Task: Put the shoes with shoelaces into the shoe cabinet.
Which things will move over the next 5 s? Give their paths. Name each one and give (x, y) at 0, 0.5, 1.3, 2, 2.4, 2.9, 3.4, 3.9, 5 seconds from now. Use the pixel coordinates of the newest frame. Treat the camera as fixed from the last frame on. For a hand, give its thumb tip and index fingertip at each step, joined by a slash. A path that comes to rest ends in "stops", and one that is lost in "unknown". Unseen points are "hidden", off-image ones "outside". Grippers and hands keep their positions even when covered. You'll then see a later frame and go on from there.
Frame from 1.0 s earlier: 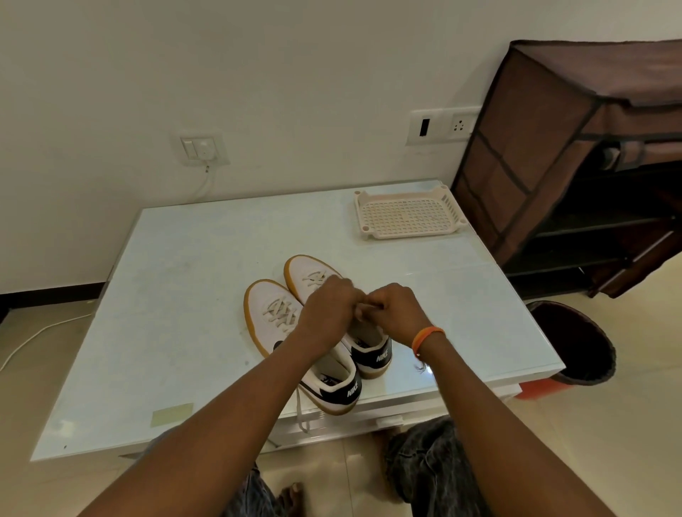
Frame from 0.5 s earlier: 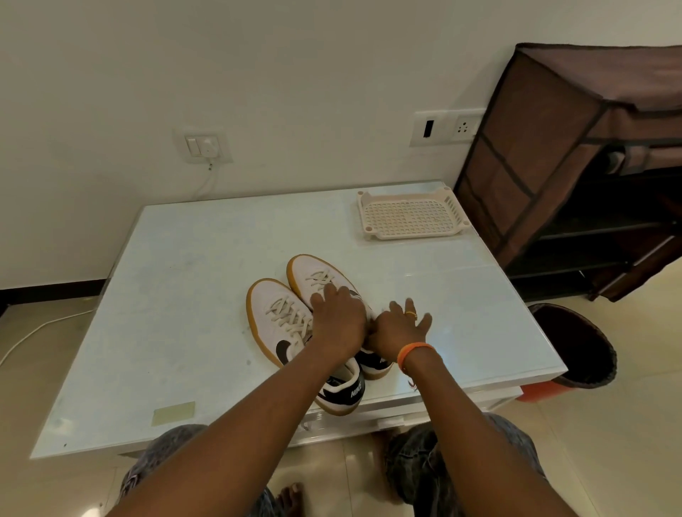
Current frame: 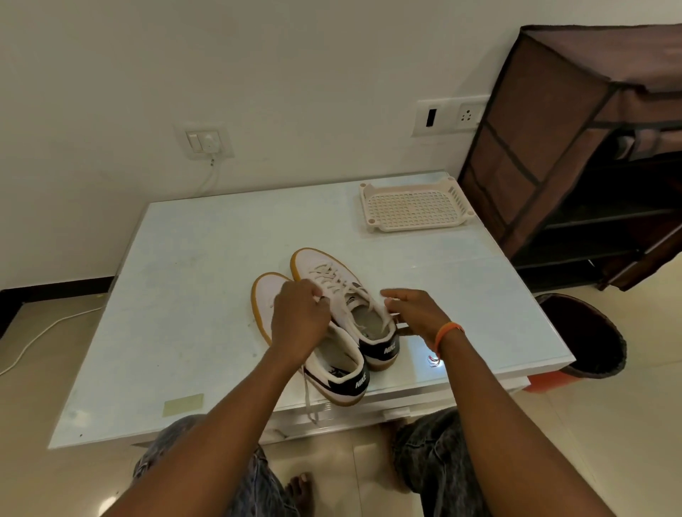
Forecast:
white sneaker with gum sole: (309, 337) (309, 337) (309, 337) (309, 337) (309, 337) (309, 337) (309, 337) (305, 315) outside
white sneaker with gum sole: (345, 306) (345, 306) (345, 306) (345, 306) (345, 306) (345, 306) (345, 306) (339, 277) outside
left hand: (325, 303)/(317, 296) (316, 363)/(312, 374) (330, 269)/(331, 274) (316, 345)/(325, 351) (318, 356)/(324, 348) (326, 355)/(329, 360) (315, 343)/(316, 346) (316, 317)/(301, 320) outside
right hand: (388, 308)/(379, 299) (365, 322)/(368, 332) (334, 306)/(337, 319) (335, 341)/(332, 344) (348, 337)/(332, 313) (346, 343)/(331, 334) (348, 396)/(350, 364) (341, 357)/(348, 338) outside

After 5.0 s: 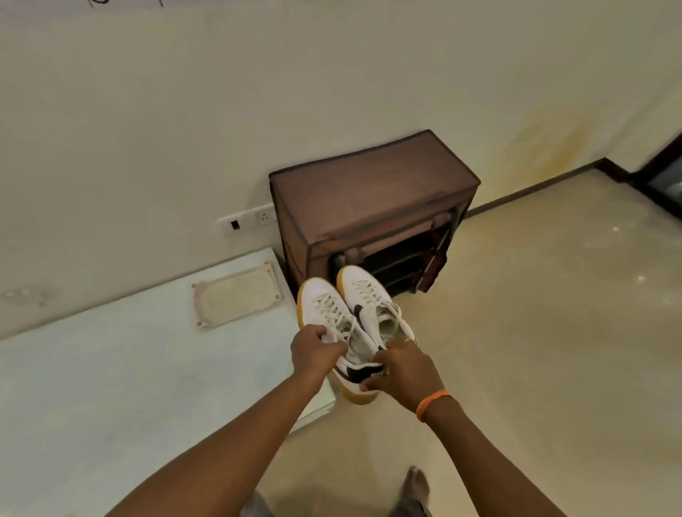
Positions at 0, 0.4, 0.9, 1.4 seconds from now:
white sneaker with gum sole: (336, 336) (426, 311) (411, 284) (387, 273)
white sneaker with gum sole: (375, 314) (487, 279) (454, 277) (426, 278)
left hand: (353, 346)/(334, 330) (434, 320)/(419, 314) (416, 295)/(411, 291) (387, 277)/(388, 281)
right hand: (365, 383)/(378, 366) (452, 361)/(460, 349) (426, 314)/(433, 307) (396, 289)/(402, 282)

